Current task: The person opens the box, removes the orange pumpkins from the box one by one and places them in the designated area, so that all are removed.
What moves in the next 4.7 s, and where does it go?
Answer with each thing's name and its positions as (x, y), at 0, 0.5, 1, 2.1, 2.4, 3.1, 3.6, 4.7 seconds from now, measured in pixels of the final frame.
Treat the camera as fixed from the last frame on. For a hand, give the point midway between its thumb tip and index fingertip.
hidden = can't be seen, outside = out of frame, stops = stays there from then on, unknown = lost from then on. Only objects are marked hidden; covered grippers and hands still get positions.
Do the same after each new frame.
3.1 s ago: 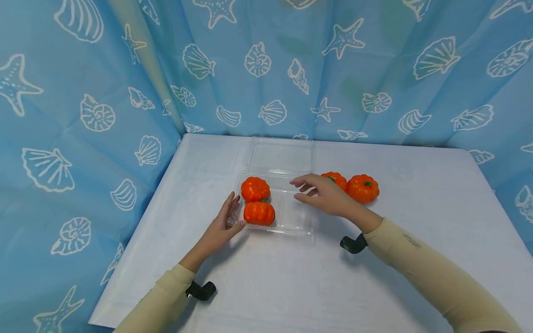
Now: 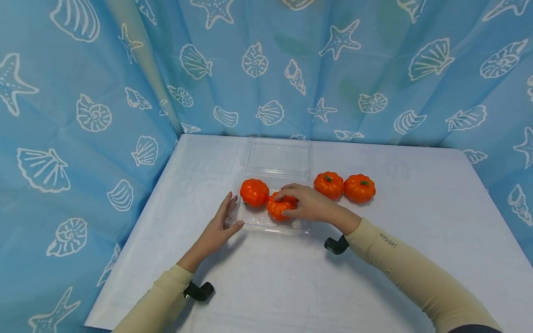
small orange pumpkin: (281, 206) (282, 205) (282, 204) (290, 197) (295, 197) (311, 196) (329, 197) (332, 208)
right hand: (281, 207) (283, 206) (283, 206) (293, 200) (297, 200) (314, 198) (329, 199) (332, 210)

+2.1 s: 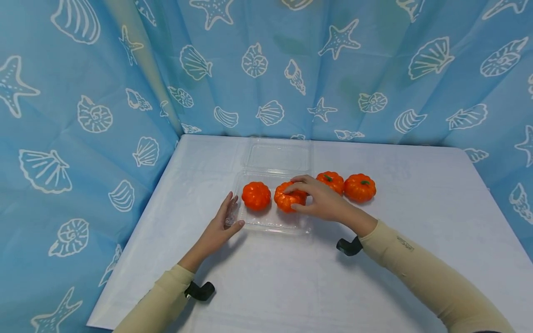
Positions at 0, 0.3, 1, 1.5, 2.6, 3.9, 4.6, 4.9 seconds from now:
small orange pumpkin: (290, 197) (295, 197) (311, 196) (329, 196) (332, 208) stops
right hand: (293, 200) (297, 199) (314, 198) (329, 198) (333, 210) (334, 204) (323, 191) (312, 184)

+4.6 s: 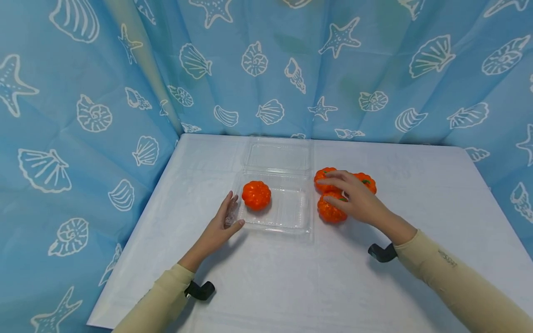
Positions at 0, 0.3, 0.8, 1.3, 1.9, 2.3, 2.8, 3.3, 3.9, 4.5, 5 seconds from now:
small orange pumpkin: (257, 195) (257, 195) (257, 195) (257, 195) (256, 196) (257, 196) (267, 195) (275, 194) (280, 194) (284, 195) (286, 194)
right hand: (323, 191) (312, 184) (293, 177) (272, 179) (255, 192) (256, 196) (268, 194) (274, 190) (278, 192) (284, 194) (286, 194)

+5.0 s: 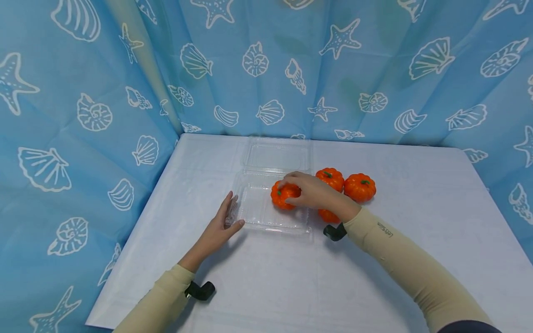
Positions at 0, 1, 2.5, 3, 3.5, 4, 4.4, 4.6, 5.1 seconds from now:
small orange pumpkin: (286, 194) (285, 194) (303, 187) (317, 187) (338, 186) (356, 186) (372, 193) (372, 202) (367, 210)
right hand: (286, 194) (287, 194) (306, 188) (320, 186) (341, 184) (360, 184) (373, 191) (374, 198) (371, 205)

